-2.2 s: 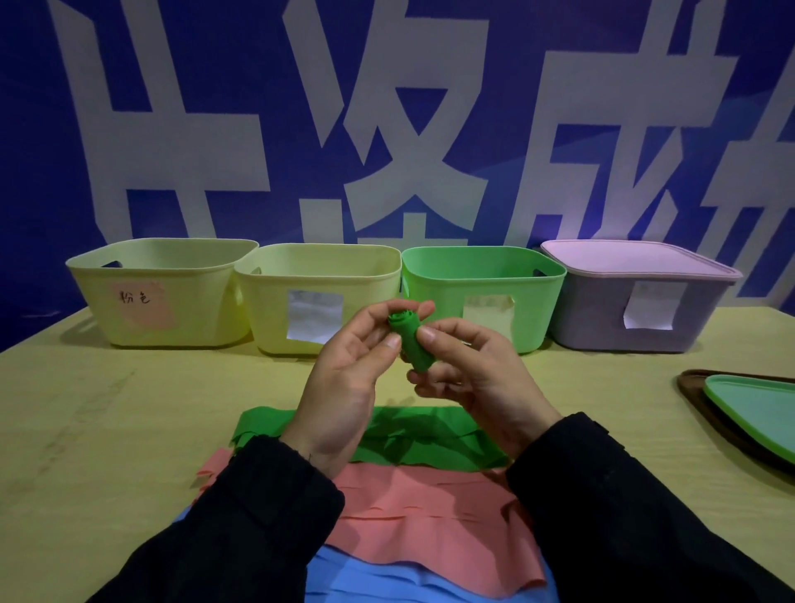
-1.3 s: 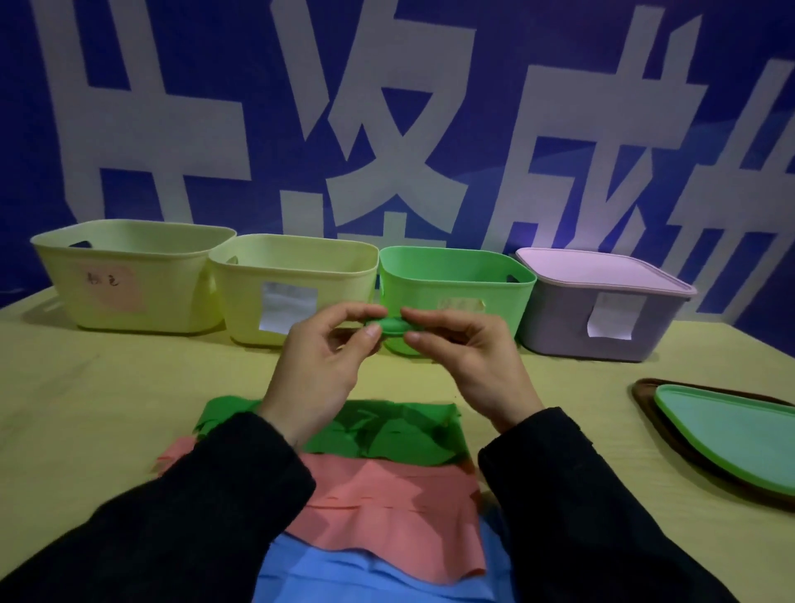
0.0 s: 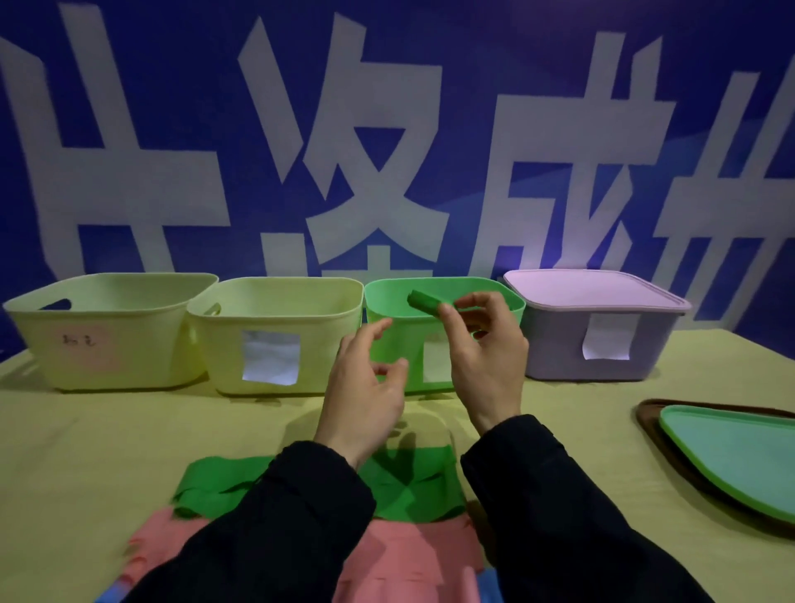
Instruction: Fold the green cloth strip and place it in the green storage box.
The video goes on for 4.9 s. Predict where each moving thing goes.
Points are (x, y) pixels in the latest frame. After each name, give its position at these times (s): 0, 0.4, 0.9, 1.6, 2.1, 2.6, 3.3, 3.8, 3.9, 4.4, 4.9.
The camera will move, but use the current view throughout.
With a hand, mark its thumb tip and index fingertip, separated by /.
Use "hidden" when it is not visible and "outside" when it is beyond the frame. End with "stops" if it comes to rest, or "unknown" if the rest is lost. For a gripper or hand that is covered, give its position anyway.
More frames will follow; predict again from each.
green cloth strip: (429, 303) (443, 281) hidden hidden hidden hidden hidden hidden hidden hidden hidden
green cloth strip: (385, 470) (385, 470) (385, 470) (385, 470) (308, 507) (336, 480) (361, 438) (360, 438) (360, 440) (354, 428) (356, 412)
left hand: (402, 353)/(388, 310) (391, 387)/(386, 345) (360, 374)/(380, 352) (217, 463)/(168, 485) (202, 473)/(181, 481) (266, 353)/(266, 339) (363, 378)/(354, 345) (362, 376)/(363, 374) (352, 378)/(361, 369) (359, 379)/(362, 361) (351, 385)/(360, 377)
right hand: (443, 303)/(455, 307) (460, 277)/(476, 284) (398, 347)/(399, 373) (361, 398)/(370, 425) (358, 403)/(367, 430) (366, 383)/(366, 392) (382, 372)/(382, 383) (384, 380)/(386, 372) (386, 383)/(383, 375) (382, 380)/(376, 364) (372, 389)/(371, 377)

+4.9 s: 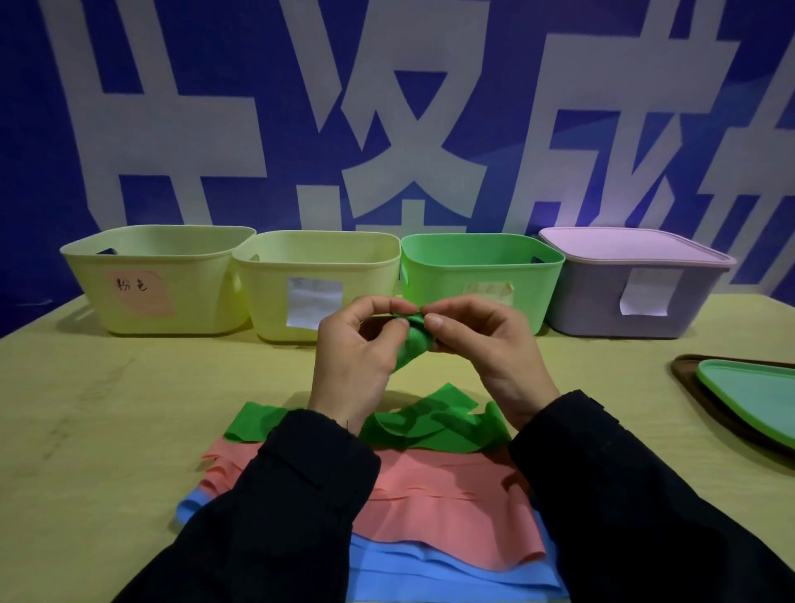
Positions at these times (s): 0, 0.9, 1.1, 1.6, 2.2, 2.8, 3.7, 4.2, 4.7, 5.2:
green cloth strip: (411, 344) (410, 359) (408, 357) (408, 356) (420, 332) (428, 372) (464, 352) (463, 346) (448, 346) (449, 347)
left hand: (403, 322)/(414, 313) (421, 320)/(419, 305) (410, 320)/(413, 301) (413, 316)/(408, 300) (407, 302)/(402, 306) (431, 323)/(439, 318) (429, 324)/(440, 314) (438, 319)/(438, 301) (425, 321)/(420, 293) (421, 316)/(423, 289)
right hand: (427, 323)/(425, 312) (427, 326)/(430, 310) (431, 321)/(425, 306) (430, 324)/(431, 311) (439, 312)/(441, 295) (429, 324)/(423, 308) (441, 327)/(441, 316) (444, 319)/(443, 316) (438, 323)/(446, 335) (439, 329)/(453, 342)

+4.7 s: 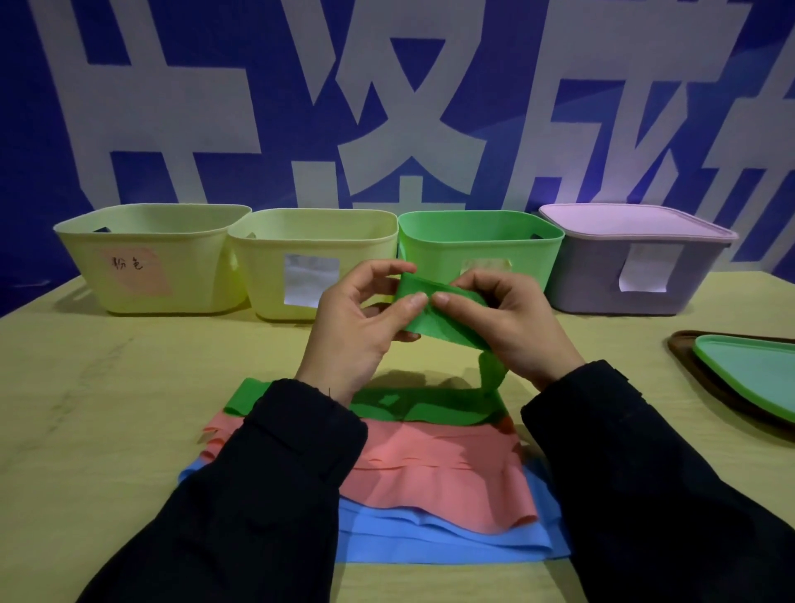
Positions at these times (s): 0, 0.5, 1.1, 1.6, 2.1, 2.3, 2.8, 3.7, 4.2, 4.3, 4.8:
green cloth strip: (445, 321) (446, 322) (439, 320) (432, 301) (428, 293) (435, 288) (437, 290) stops
left hand: (421, 295)/(416, 267) (417, 290)/(418, 263) (422, 291)/(413, 263) (407, 277)/(415, 255) (376, 270)/(393, 246) (397, 278)/(390, 248) (409, 282)/(398, 258) (416, 281)/(407, 251) (413, 281)/(421, 261) (425, 284)/(419, 265) (423, 290)/(393, 274)
right hand: (434, 298)/(442, 309) (436, 304)/(449, 316) (435, 306)/(457, 318) (444, 311)/(453, 312) (459, 295)/(465, 295) (465, 290)/(478, 276) (456, 290)/(453, 279) (474, 269)/(462, 274) (462, 273)/(454, 281) (459, 275)/(449, 281) (474, 270)/(465, 275)

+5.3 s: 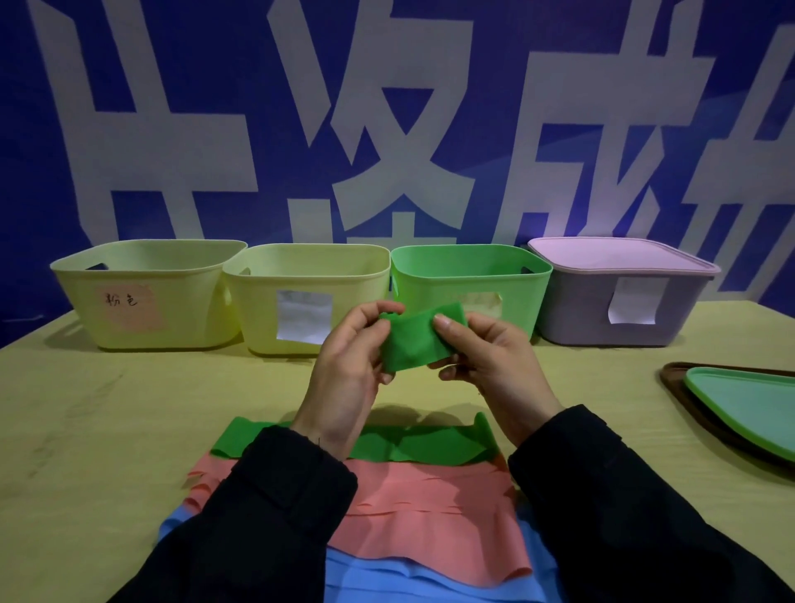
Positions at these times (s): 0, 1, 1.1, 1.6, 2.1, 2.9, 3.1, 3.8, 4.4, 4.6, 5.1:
green cloth strip: (420, 337) (426, 335) (426, 336) (422, 337) (415, 339) (411, 340) (404, 338) (385, 334) (432, 316) (443, 283) hidden
left hand: (394, 322)/(406, 309) (411, 327)/(414, 310) (418, 333)/(408, 309) (415, 331)/(416, 313) (401, 331)/(413, 304) (399, 328)/(405, 304) (393, 324)/(403, 305) (386, 324)/(390, 309) (423, 327)/(417, 307) (434, 291)/(420, 275) (433, 258)/(431, 259)
right hand: (439, 321)/(428, 332) (439, 320)/(424, 325) (438, 320)/(423, 327) (434, 329)/(426, 332) (427, 332)/(425, 338) (438, 325)/(434, 326) (426, 325)/(421, 334) (406, 355)/(415, 353) (448, 327)/(462, 318) (453, 293)/(466, 281) (462, 262)/(467, 258)

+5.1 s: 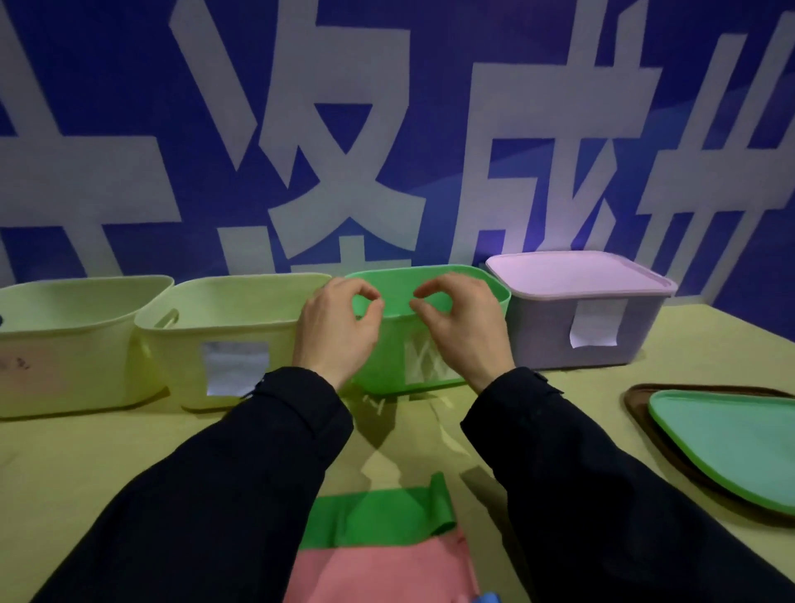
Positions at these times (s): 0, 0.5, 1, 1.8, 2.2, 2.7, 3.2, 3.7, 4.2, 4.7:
green cloth strip: (335, 520) (335, 520) (335, 520) (289, 542) (400, 456) (387, 476) (391, 469) (357, 482) (365, 479) (365, 476)
left hand: (378, 298)/(377, 298) (314, 436)/(320, 446) (180, 513)/(154, 517) (182, 463)/(182, 467) (355, 391)/(352, 371) (351, 397)/(344, 377) (336, 398)/(345, 383) (343, 402)/(345, 389) (352, 405)/(348, 383) (339, 411)/(350, 401)
right hand: (411, 300)/(417, 294) (326, 463)/(327, 466) (322, 469)/(321, 473) (322, 465)/(321, 469) (386, 385)/(351, 390) (363, 405)/(372, 404) (364, 399)/(361, 388) (360, 408)/(357, 393) (362, 417)/(375, 417) (370, 414)/(369, 407)

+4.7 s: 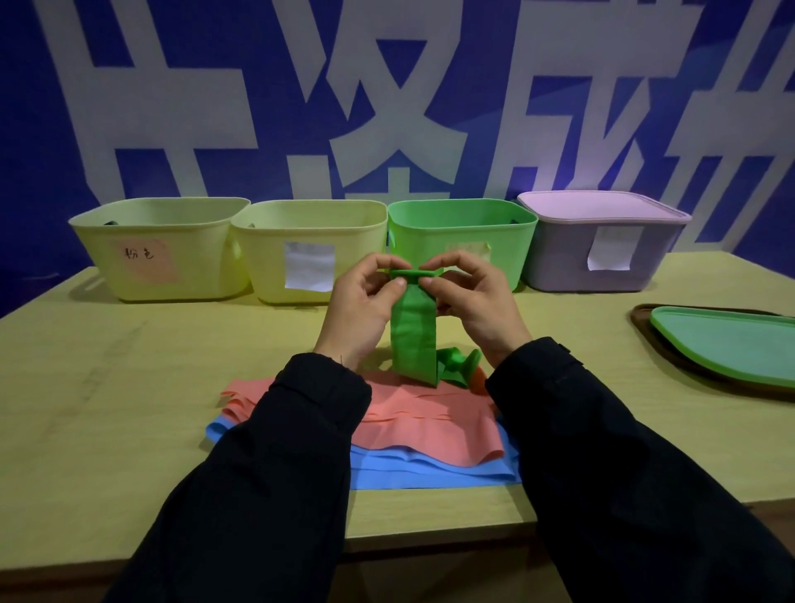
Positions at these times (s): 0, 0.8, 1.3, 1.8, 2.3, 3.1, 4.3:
green cloth strip: (415, 337) (422, 328) (424, 322) (418, 326) (407, 330) (408, 336) (452, 309)
left hand: (400, 282)/(410, 271) (413, 277)/(417, 266) (410, 269)/(414, 253) (405, 258)/(408, 243) (402, 278)/(409, 264) (411, 285)/(412, 268) (412, 279)/(411, 274)
right hand: (424, 283)/(425, 275) (427, 272)/(424, 264) (426, 263)/(422, 255) (427, 261)/(425, 250) (427, 278)/(425, 270) (421, 278)/(418, 268) (429, 290)/(424, 284)

